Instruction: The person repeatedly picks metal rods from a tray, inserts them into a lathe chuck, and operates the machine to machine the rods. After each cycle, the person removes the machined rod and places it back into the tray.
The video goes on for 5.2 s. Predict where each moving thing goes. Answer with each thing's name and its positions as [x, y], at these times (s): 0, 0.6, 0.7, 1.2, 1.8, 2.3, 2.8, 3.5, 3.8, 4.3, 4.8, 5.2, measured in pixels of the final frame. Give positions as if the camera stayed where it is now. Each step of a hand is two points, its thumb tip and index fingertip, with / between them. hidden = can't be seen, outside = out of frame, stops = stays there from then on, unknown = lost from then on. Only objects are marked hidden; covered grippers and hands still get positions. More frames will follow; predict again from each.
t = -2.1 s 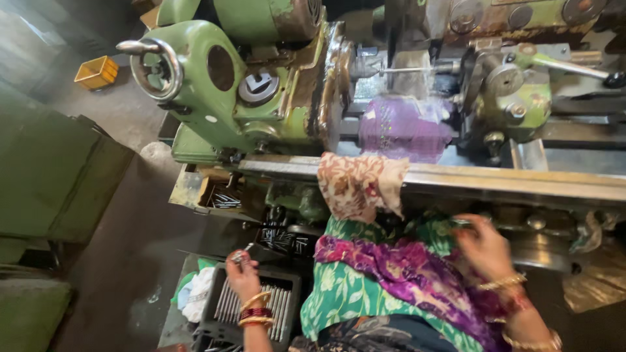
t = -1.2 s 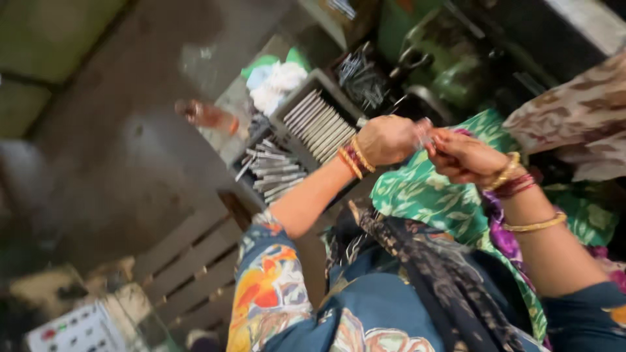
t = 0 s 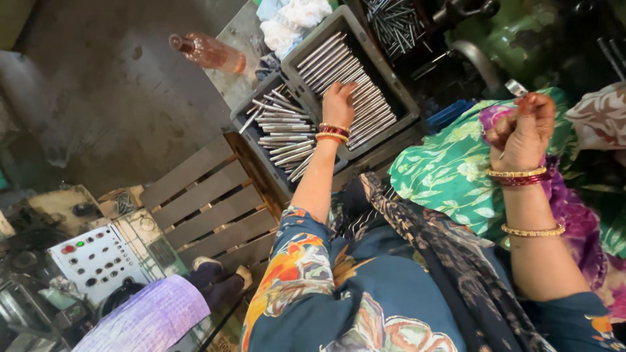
small steel clamp dog with screw handle: [516, 89] [507, 94] [506, 86] [498, 90] [488, 97] [487, 103] [486, 103] [487, 99] [485, 103] stops
left hand: [346, 97]/[354, 86] [385, 124]/[355, 92] [384, 123]/[356, 93] [376, 129]/[364, 107] [363, 113]/[354, 100] [340, 73]/[311, 46] [310, 78]/[308, 59] [329, 75]/[327, 58] [333, 72]/[328, 67] [316, 60]/[313, 50] [326, 76]/[328, 72] [340, 72]/[341, 64]
right hand: [530, 101]/[528, 107] [526, 99]/[520, 104] [524, 97]/[521, 99] [517, 98]/[511, 102] [509, 104]/[503, 107] [507, 109]/[503, 111] stops

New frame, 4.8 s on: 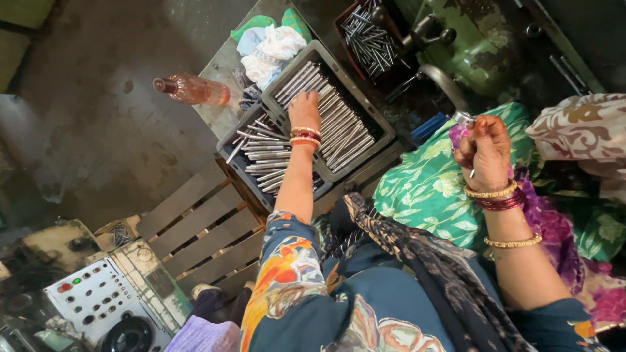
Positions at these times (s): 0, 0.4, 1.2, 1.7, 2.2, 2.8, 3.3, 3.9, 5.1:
small steel clamp dog with screw handle: [465, 119] [463, 121] [467, 116] [473, 114] [475, 117] [493, 113] [590, 156] outside outside
steel rod: [236, 152] [236, 152] [236, 152] [236, 152] [230, 146] [403, 122] [581, 222] outside outside
left hand: [312, 99]/[314, 96] [325, 94]/[326, 86] [324, 87]/[322, 80] [270, 115]/[271, 108] [238, 142]/[239, 146] [388, 125]/[392, 104] [570, 176]/[586, 136] outside outside
right hand: [485, 124]/[480, 125] [482, 125]/[478, 126] [486, 122]/[482, 127] [494, 121]/[490, 128] [498, 121]/[494, 123] [506, 118]/[490, 131] [576, 155]/[557, 160] outside outside

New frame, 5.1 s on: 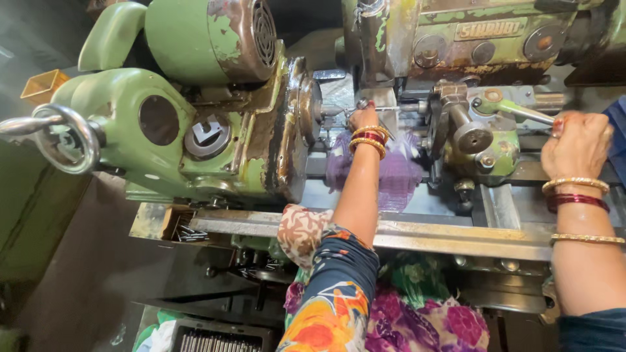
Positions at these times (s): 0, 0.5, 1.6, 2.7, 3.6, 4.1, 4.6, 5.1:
small steel clamp dog with screw handle: [363, 105] [350, 99] [347, 111] [349, 110] [341, 112] [341, 112] hidden hidden
small steel clamp dog with screw handle: [347, 111] hidden hidden hidden hidden [293, 195] [213, 331] outside
steel rod: [383, 109] hidden [370, 118] [376, 114] [371, 152] [305, 197] [214, 335] outside
steel rod: [381, 125] [374, 107] [372, 111] [374, 109] [369, 108] [369, 108] hidden hidden
tailstock lever with black knob: [526, 113] [527, 117] [524, 113] [537, 105] [544, 115] stops
left hand: [370, 100]/[367, 116] [357, 94]/[363, 101] [351, 108]/[353, 107] [351, 103]/[354, 105] [375, 118]/[372, 121] [304, 200]/[292, 195] [232, 314]/[217, 312] [230, 332]/[215, 323]
right hand: [572, 130]/[572, 125] [562, 131]/[563, 139] [561, 125]/[562, 129] [567, 116]/[568, 112] [605, 316]/[602, 308] [550, 260]/[555, 260] [322, 314]/[320, 306] [240, 311]/[243, 316]

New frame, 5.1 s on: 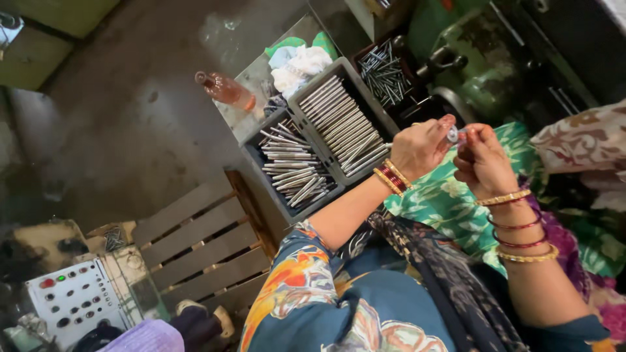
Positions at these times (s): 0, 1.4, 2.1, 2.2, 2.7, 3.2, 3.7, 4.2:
small steel clamp dog with screw handle: [454, 135] [510, 125] [496, 130] [496, 128] [481, 114] [491, 121] outside hidden
steel rod: hidden hidden hidden [274, 140] [389, 117] [464, 155] outside outside
left hand: [452, 140]/[453, 120] [323, 129]/[327, 125] [295, 147]/[297, 145] [292, 140]/[295, 141] [387, 110]/[392, 101] [495, 130]/[500, 109] outside outside
right hand: [473, 131]/[467, 137] [519, 138]/[518, 144] [515, 139]/[510, 146] [514, 139]/[510, 146] [492, 133]/[485, 142] [524, 129]/[510, 139] [621, 205]/[596, 225] [613, 277]/[580, 287]

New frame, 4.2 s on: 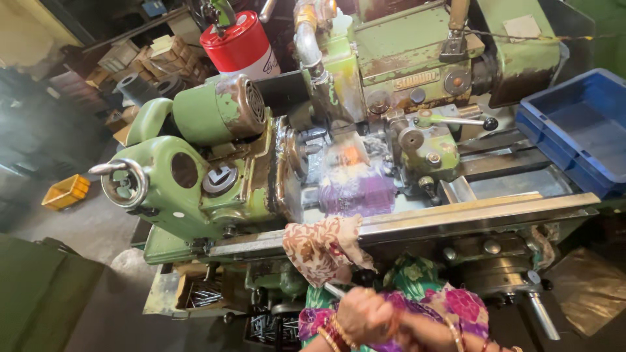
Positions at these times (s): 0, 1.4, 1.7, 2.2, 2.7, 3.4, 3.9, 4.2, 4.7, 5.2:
steel rod: [342, 294] [324, 206] [323, 207] [322, 205] [320, 208] [346, 166] [358, 166] [358, 163] [355, 163] [353, 161]
left hand: [396, 315]/[380, 316] [340, 214]/[339, 210] [339, 214]/[339, 210] [339, 213]/[338, 210] [341, 197]/[336, 198] [346, 151]/[352, 157] [347, 151]/[349, 153] [344, 147]/[346, 149] stops
right hand: [396, 297]/[399, 320] [377, 289]/[376, 296] [376, 291]/[375, 297] [376, 291]/[374, 297] [374, 299]/[374, 300] [483, 134]/[477, 127] [487, 134]/[483, 129] [486, 132]/[483, 131] stops

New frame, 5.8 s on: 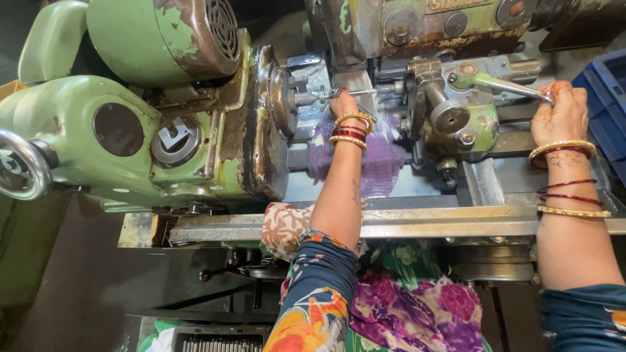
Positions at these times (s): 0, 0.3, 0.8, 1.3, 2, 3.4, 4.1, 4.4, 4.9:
small steel clamp dog with screw handle: [322, 97] [322, 97] hidden hidden hidden hidden [184, 319] [205, 349] outside
small steel clamp dog with screw handle: [335, 93] [333, 90] [324, 95] [327, 100] [327, 100] [317, 97] hidden hidden hidden
steel rod: [354, 93] [351, 91] [352, 104] [354, 116] [354, 111] hidden [185, 326] outside outside
steel rod: [358, 107] [356, 104] [352, 102] [353, 103] [354, 100] [343, 91] hidden hidden hidden
left hand: [345, 86]/[350, 93] [342, 84]/[347, 91] [330, 86]/[336, 91] [329, 91]/[336, 91] [329, 92]/[338, 91] [381, 124]/[367, 113] [196, 303]/[184, 307] [218, 334]/[201, 333] outside
right hand: [551, 98]/[547, 99] [551, 100]/[550, 97] [533, 113]/[538, 112] [555, 108]/[553, 102] [556, 105]/[555, 107] [620, 233]/[607, 227] [380, 283]/[377, 272] [250, 309]/[252, 314] outside

